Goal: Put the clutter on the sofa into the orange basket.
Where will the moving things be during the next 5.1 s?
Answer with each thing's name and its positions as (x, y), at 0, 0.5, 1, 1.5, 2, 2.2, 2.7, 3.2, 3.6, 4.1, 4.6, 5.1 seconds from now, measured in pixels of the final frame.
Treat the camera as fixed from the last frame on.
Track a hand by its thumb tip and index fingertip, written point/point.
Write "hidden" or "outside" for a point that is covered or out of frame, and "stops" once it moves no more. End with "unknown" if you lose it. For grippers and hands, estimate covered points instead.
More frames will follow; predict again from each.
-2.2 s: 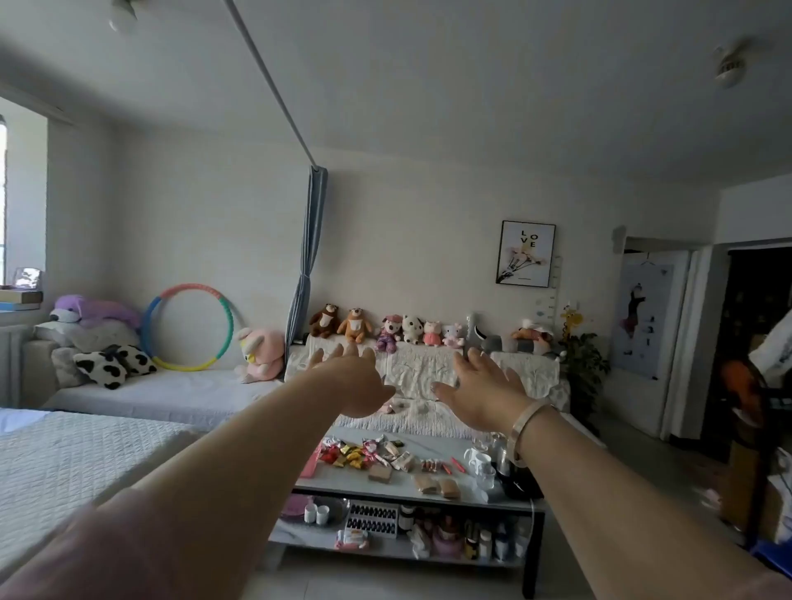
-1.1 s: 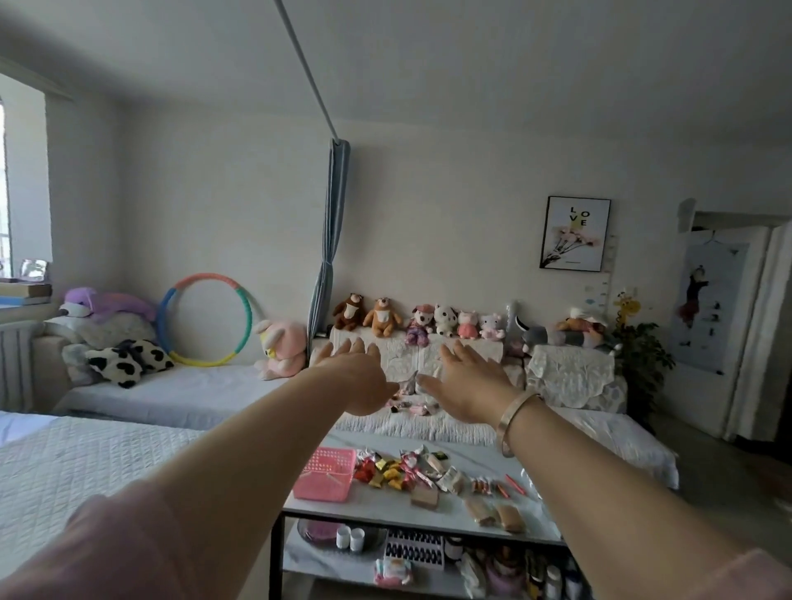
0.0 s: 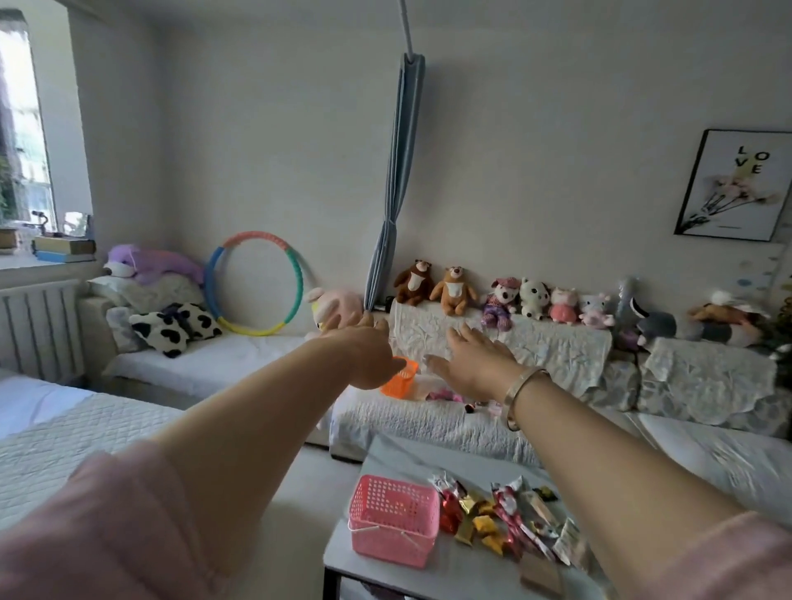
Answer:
small beige notepad: hidden (421, 395) (421, 395) (421, 395) (421, 395) (421, 395) (421, 395) (421, 395) (421, 395) (421, 395) (425, 385) (398, 371)
left hand: (405, 353)/(383, 310) (335, 303)/(328, 276) (334, 277)/(332, 259) (358, 277)/(360, 264) (379, 283)/(383, 273) (389, 286)/(392, 277) (408, 306)/(410, 300) (407, 338)/(409, 333) (395, 364)/(393, 354) (387, 362)/(386, 367) (384, 362)/(385, 364) (394, 358)/(394, 360)
right hand: (426, 353)/(450, 322) (353, 302)/(378, 287) (347, 281)/(364, 271) (366, 276)/(383, 269) (387, 282)/(402, 278) (396, 286)/(410, 283) (418, 306)/(430, 304) (422, 339)/(432, 337) (420, 377)/(427, 369) (420, 397)/(425, 386) (423, 393)/(430, 381) (399, 371)/(402, 366)

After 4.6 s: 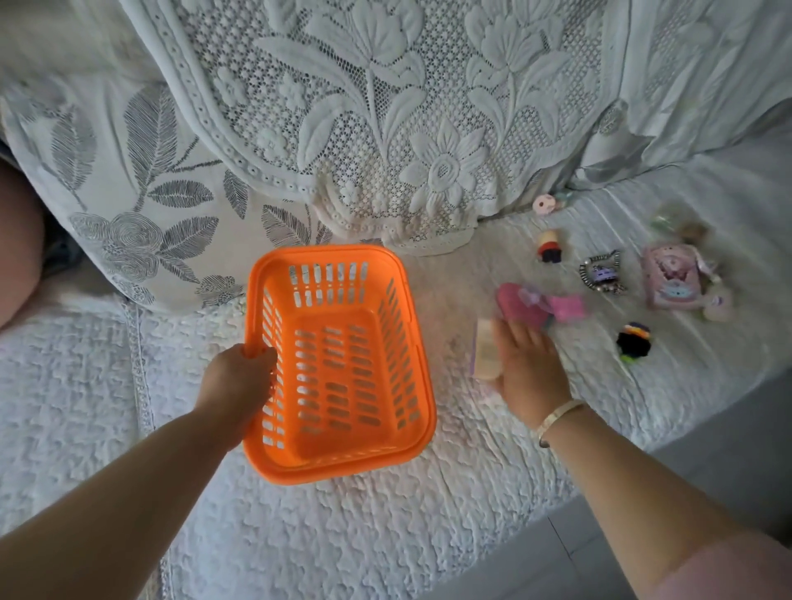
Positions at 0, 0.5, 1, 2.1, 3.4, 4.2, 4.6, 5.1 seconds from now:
orange plastic basket: (339, 362) (387, 344) (401, 313) (395, 317) (462, 318) (453, 321) (450, 320) (479, 282)
small beige notepad: (489, 350) (383, 391) (420, 360) (412, 356) (491, 325) (496, 321) (497, 320) (518, 274)
pink handheld toy fan: (521, 307) (521, 307) (521, 307) (537, 265) (455, 300) (459, 301) (458, 304) (472, 274)
small bright pink packet: (567, 307) (567, 307) (567, 307) (567, 307) (567, 307) hidden hidden (530, 196)
left hand: (272, 352)/(282, 365) (320, 323)/(329, 340) (340, 298)/(349, 311) (336, 298)/(346, 311) (405, 240)/(389, 232) (406, 229)/(388, 244) (401, 238)/(387, 261) (410, 217)/(400, 243)
right hand: (499, 389)/(498, 322) (390, 389)/(374, 334) (445, 307)/(417, 285) (524, 319)/(561, 268) (514, 264)/(481, 232) (557, 313)/(537, 289) (618, 240)/(592, 196) (539, 200)/(515, 156)

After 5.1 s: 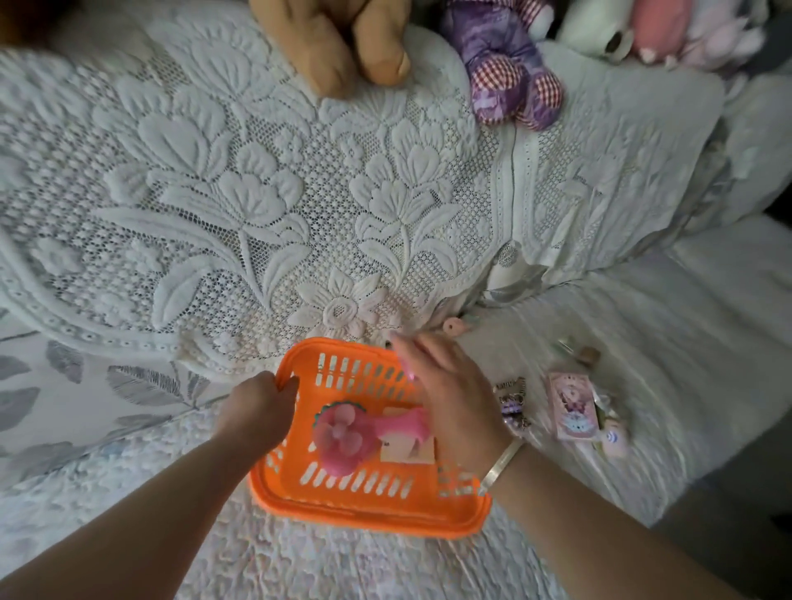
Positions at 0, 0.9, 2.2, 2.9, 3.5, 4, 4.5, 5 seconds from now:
orange plastic basket: (371, 439) (405, 394) (409, 403) (395, 390) (393, 383) (395, 389) (398, 397) (402, 392)
small beige notepad: (408, 438) (431, 398) hidden (421, 385) (424, 382) (422, 386) (423, 394) (425, 391)
pink handheld toy fan: (361, 434) (392, 397) (383, 404) (378, 390) (383, 386) (378, 390) (378, 397) (384, 393)
small bright pink packet: (410, 372) (417, 442) (413, 446) (410, 430) (413, 424) (412, 430) (412, 440) (411, 428)
black hair tie with colorful trim: (535, 492) (535, 492) (423, 413) (348, 433) (354, 427) (353, 436) (350, 444) (354, 437)
purple beaded hair accessory: (511, 405) (511, 405) (511, 405) (511, 402) (511, 399) (547, 358) (456, 385) (442, 432)
left hand: (292, 373)/(282, 399) (328, 349)/(314, 360) (338, 351)/(334, 370) (321, 339)/(322, 366) (323, 337)/(323, 363) (323, 341)/(323, 369) (323, 346)/(320, 372) (330, 342)/(327, 371)
right hand: (419, 376)/(393, 331) (534, 407)/(534, 367) (418, 414)/(404, 373) (492, 363)/(473, 328) (520, 423)/(496, 389) (558, 382)/(546, 336) (475, 405)/(444, 361) (459, 409)/(423, 388)

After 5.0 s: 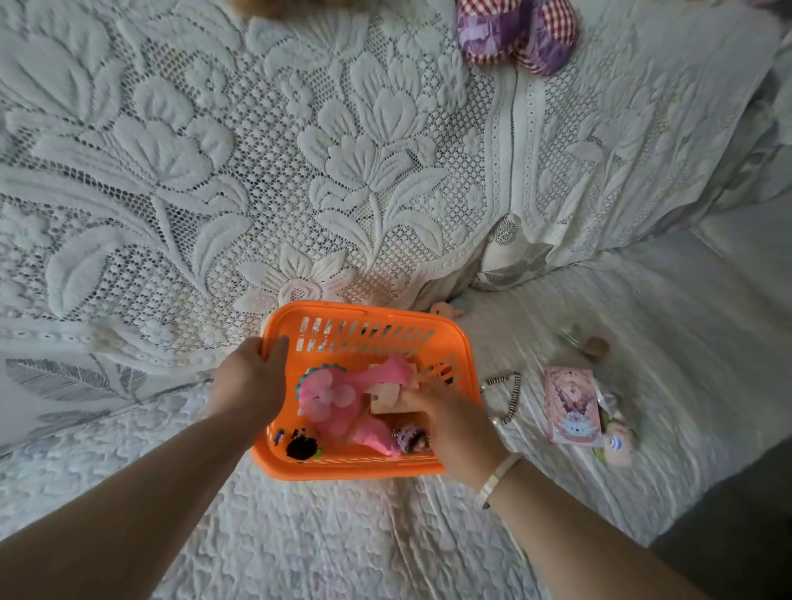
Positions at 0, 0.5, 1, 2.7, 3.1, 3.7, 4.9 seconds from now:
orange plastic basket: (368, 391) (372, 370) (366, 369) (322, 384) (321, 385) (349, 394) (472, 388)
small beige notepad: (395, 391) (407, 375) (404, 374) (362, 384) (363, 382) (382, 397) (500, 389)
pink handheld toy fan: (345, 392) (358, 375) (357, 376) (313, 386) (314, 386) (333, 395) (458, 380)
small bright pink packet: (375, 434) (387, 415) (384, 416) (340, 426) (341, 426) (364, 440) (484, 425)
black hair tie with colorful trim: (301, 447) (315, 422) (314, 423) (262, 435) (264, 435) (283, 450) (415, 423)
purple beaded hair accessory: (411, 439) (424, 417) (421, 415) (377, 424) (381, 424) (405, 439) (521, 431)
spiral hair tie: (501, 397) (501, 397) (492, 403) (377, 378) (379, 377) (409, 400) (559, 391)
small red and black doll figure: hidden hidden hidden hidden hidden (515, 325) (446, 421)
left hand: (281, 332)/(279, 365) (302, 312)/(295, 344) (290, 317)/(292, 343) (240, 327)/(245, 353) (239, 328)/(244, 352) (264, 330)/(260, 364) (413, 320)/(399, 351)
right hand: (435, 411)/(394, 386) (471, 405)/(493, 357) (492, 407)/(485, 402) (428, 369)/(437, 339) (447, 370)/(441, 340) (504, 354)/(493, 300) (578, 394)/(613, 357)

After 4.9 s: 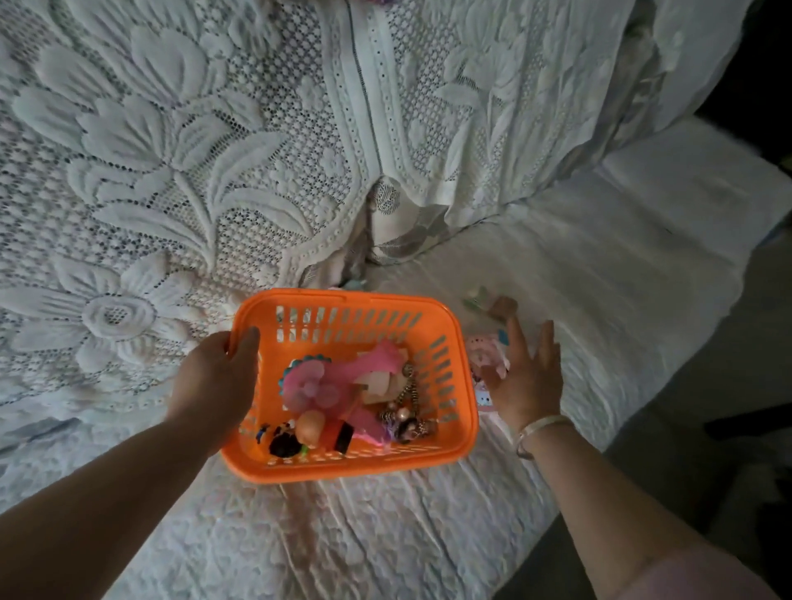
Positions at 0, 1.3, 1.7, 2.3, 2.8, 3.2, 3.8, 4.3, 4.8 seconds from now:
orange plastic basket: (351, 386) (358, 397) (364, 398) (381, 371) (378, 377) (373, 382) (344, 370) stops
pink handheld toy fan: (334, 381) (331, 396) (340, 394) (361, 370) (355, 375) (343, 380) (321, 372) (324, 365) (318, 372)
small bright pink packet: (368, 426) (377, 446) hidden hidden hidden hidden hidden hidden hidden
black hair tie with colorful trim: (283, 443) (284, 459) (297, 454) (323, 418) (315, 427) (301, 437) (284, 423) (287, 411) (280, 422)
purple beaded hair accessory: (406, 426) (414, 446) (436, 445) (440, 414) (438, 422) (440, 432) (413, 411) stops
spiral hair tie: (408, 388) hidden hidden (444, 382) (442, 388) (441, 399) (413, 379) (412, 369) (409, 374)
small red and black doll figure: (323, 432) (327, 449) (339, 445) (358, 413) (353, 421) (344, 430) (323, 414) (323, 405) (319, 413)
translucent pale pink packet: hidden (414, 363) (402, 418) (412, 390) (409, 396) (404, 403) (376, 391) stops
green and pink plush hair clip: (527, 400) (527, 400) (527, 400) (521, 388) (557, 367) (422, 328) (376, 335) stops
pink cartoon box: (486, 362) (486, 362) (486, 362) (486, 362) (486, 362) (486, 362) (486, 362) (477, 360) (540, 317)
left hand: (261, 323)/(261, 359) (264, 325)/(267, 364) (279, 323)/(279, 361) (306, 309)/(307, 339) (303, 309)/(300, 343) (284, 305)/(286, 343) (268, 306)/(263, 343) (262, 306)/(266, 331) (255, 308)/(261, 340)
right hand: (481, 364)/(512, 317) (448, 409)/(409, 396) (464, 394)/(464, 352) (521, 417)/(518, 370) (569, 409)/(560, 357) (467, 361)/(437, 330) (493, 353)/(513, 311) (457, 388)/(488, 340) (512, 346)/(555, 295)

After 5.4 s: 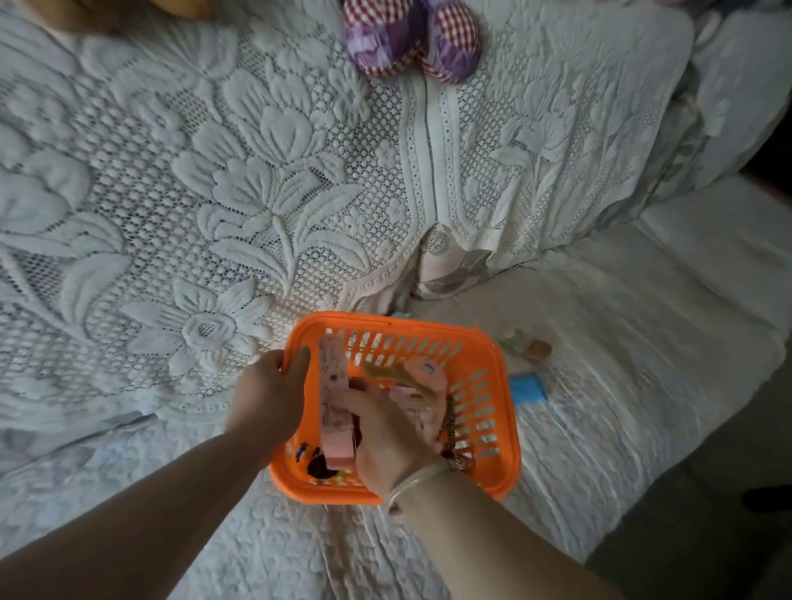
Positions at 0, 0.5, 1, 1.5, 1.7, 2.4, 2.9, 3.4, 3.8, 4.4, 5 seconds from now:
orange plastic basket: (396, 411) (399, 411) (421, 389) (407, 386) (406, 387) (414, 391) (430, 371) (437, 364) (440, 372) (435, 381) (435, 349)
pink handheld toy fan: hidden hidden (394, 390) (394, 385) (393, 383) (402, 388) (415, 368) (423, 361) (427, 371) (421, 381) (421, 346)
black hair tie with colorful trim: (319, 465) (328, 469) (364, 438) (363, 426) (361, 427) (368, 437) (386, 411) (398, 402) (400, 412) (386, 429) (396, 389)
purple beaded hair accessory: (452, 448) (455, 457) (476, 431) (462, 423) (462, 423) (475, 412) (485, 405) (490, 396) (496, 405) (506, 424) (496, 381)
spiral hair tie: (450, 423) (450, 420) (477, 399) (465, 395) (465, 393) hidden hidden hidden hidden hidden hidden
small red and black doll figure: hidden hidden (394, 430) (388, 420) (387, 420) (397, 428) (412, 404) (422, 395) (424, 404) (417, 421) (422, 382)
translucent pale pink packet: (417, 414) (417, 416) (443, 412) (433, 403) (432, 403) (441, 409) (452, 386) (458, 378) (462, 387) (463, 399) (456, 359)
green and pink plush hair clip: (415, 375) (413, 374) (447, 357) (440, 352) (438, 351) (449, 353) (461, 335) (467, 329) (472, 336) (473, 345) (466, 312)
pink cartoon box: (335, 398) (321, 396) (357, 382) (360, 379) (359, 380) (369, 383) (384, 364) (394, 359) (398, 366) (388, 377) (392, 345)
small blue packet: (526, 388) (526, 388) (526, 388) (514, 392) (520, 392) (469, 395) (488, 373) (492, 364) (497, 372) (501, 385) (492, 349)
small brown hair clip: (537, 351) (537, 351) (537, 351) (537, 351) (537, 351) (537, 351) (537, 351) (513, 372) (492, 391) (457, 422) (454, 397)
left hand: (310, 339)/(311, 373) (305, 347)/(309, 377) (346, 328)/(347, 359) (341, 329)/(345, 349) (341, 329)/(344, 350) (348, 329)/(352, 355) (362, 316)/(367, 337) (371, 313)/(377, 332) (375, 318)/(378, 340) (368, 319)/(370, 345) (368, 296)/(372, 316)
right hand: (322, 398)/(319, 382) (323, 388)/(314, 370) (541, 350)/(549, 319) (501, 396)/(503, 371) (515, 401)/(512, 377) (469, 410)/(446, 373) (527, 374)/(552, 330) (529, 362)/(549, 336) (579, 364)/(578, 335) (529, 390)/(515, 361) (503, 345)/(516, 311)

